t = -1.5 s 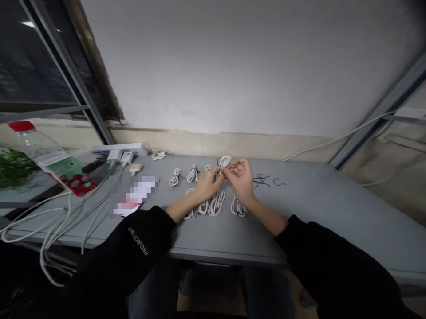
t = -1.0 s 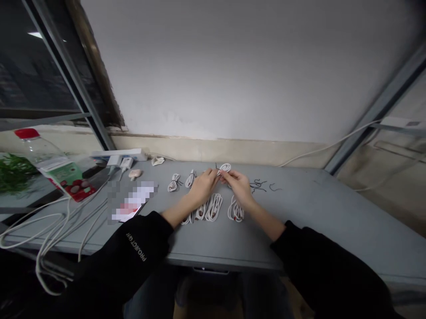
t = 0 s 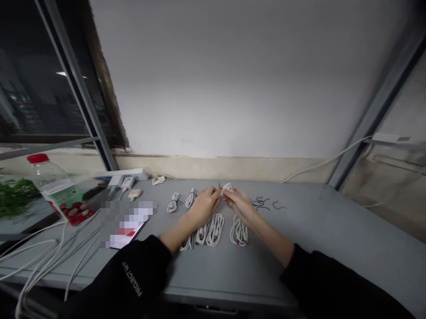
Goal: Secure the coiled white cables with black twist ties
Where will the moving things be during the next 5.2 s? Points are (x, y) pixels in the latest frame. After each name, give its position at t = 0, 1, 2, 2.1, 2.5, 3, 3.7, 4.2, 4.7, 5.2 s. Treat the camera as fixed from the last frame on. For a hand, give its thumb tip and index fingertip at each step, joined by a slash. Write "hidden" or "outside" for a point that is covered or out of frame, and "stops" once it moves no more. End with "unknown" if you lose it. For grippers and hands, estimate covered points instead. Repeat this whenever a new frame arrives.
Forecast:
left hand: (220, 197)/(222, 195) (222, 196)/(222, 198) (219, 192)/(217, 198) (218, 192)/(217, 198) (216, 192)/(216, 200) (220, 192)/(219, 199) (219, 192)/(220, 197) (215, 191)/(217, 196) (225, 198)/(222, 191) (221, 197)/(217, 201)
right hand: (220, 190)/(225, 188) (220, 193)/(222, 192) (218, 194)/(219, 190) (219, 195)/(218, 192) (218, 197)/(213, 194) (220, 195)/(217, 186) (221, 194)/(223, 176) (221, 193)/(219, 180) (221, 191)/(224, 176) (219, 193)/(220, 185)

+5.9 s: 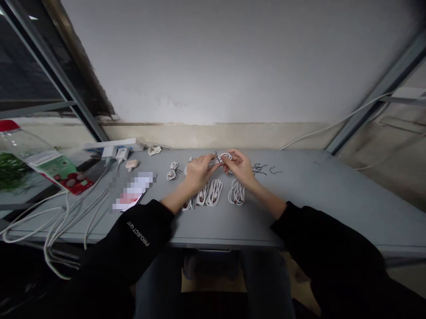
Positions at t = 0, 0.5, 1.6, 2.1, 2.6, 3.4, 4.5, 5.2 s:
coiled white cable: (221, 159) (223, 158) (217, 159) (229, 159) (230, 164) (217, 162) (219, 166) (219, 169)
coiled white cable: (228, 171) (228, 171) (228, 171) (228, 171) (228, 171) (228, 171) (228, 171) (234, 162)
black twist tie: (217, 157) (219, 157) hidden hidden hidden (218, 161) (219, 166) hidden
left hand: (221, 163)/(215, 159) (221, 163)/(217, 158) (220, 153)/(218, 168) (223, 162)/(225, 155) (222, 165)/(227, 158) (214, 164)/(219, 158) (215, 174)/(221, 167) (218, 167)/(219, 166)
right hand: (221, 155)/(223, 156) (222, 153)/(225, 158) (219, 160)/(219, 168) (224, 157)/(227, 161) (225, 157)/(229, 163) (216, 166)/(218, 159) (229, 167)/(234, 161) (231, 165)/(235, 162)

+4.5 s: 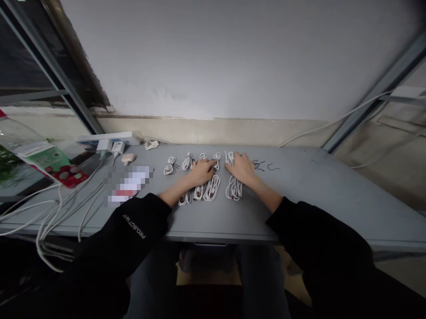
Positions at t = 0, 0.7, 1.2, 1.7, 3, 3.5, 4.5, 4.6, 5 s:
coiled white cable: (230, 159) (231, 158) (207, 152) (213, 155) (220, 159) (210, 154) stops
black twist tie: hidden hidden hidden hidden hidden (249, 164) (254, 163) (254, 162) (257, 147)
left hand: (212, 169)/(218, 163) (216, 162)/(217, 162) (218, 149)/(219, 158) (218, 157)/(220, 159) (221, 165)/(221, 165) (216, 157)/(214, 162) stops
right hand: (227, 163)/(232, 157) (228, 161)/(233, 158) (211, 165)/(209, 152) (214, 158)/(220, 145) (225, 148)/(224, 152) (251, 168)/(252, 168) (262, 169)/(259, 171) (263, 167)/(257, 167) (261, 148)/(256, 147)

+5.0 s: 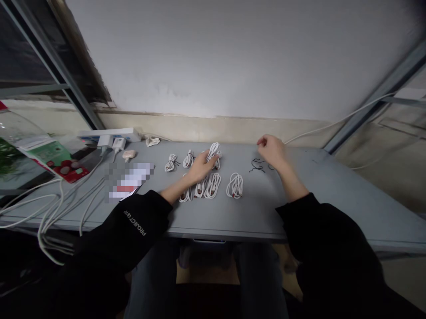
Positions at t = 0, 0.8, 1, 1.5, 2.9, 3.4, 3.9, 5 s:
coiled white cable: (212, 153) (220, 161) (221, 164) (211, 151) (212, 154) (210, 153) (212, 153) (225, 158)
black twist tie: (258, 146) (228, 150) (226, 151) (229, 152) (218, 151) (222, 145) (214, 151) (224, 152)
left hand: (218, 154)/(215, 162) (217, 166)/(214, 167) (219, 167)/(218, 151) (221, 151)/(218, 155) (216, 157)/(217, 162) (214, 156)/(214, 164) (209, 157)/(209, 161) (225, 162)/(222, 162)
right hand: (262, 147)/(257, 145) (229, 147)/(228, 146) (230, 149)/(227, 148) (232, 146)/(231, 146) (216, 158)/(215, 157) (222, 153)/(222, 154) (215, 156)/(214, 158) (226, 149)/(224, 152)

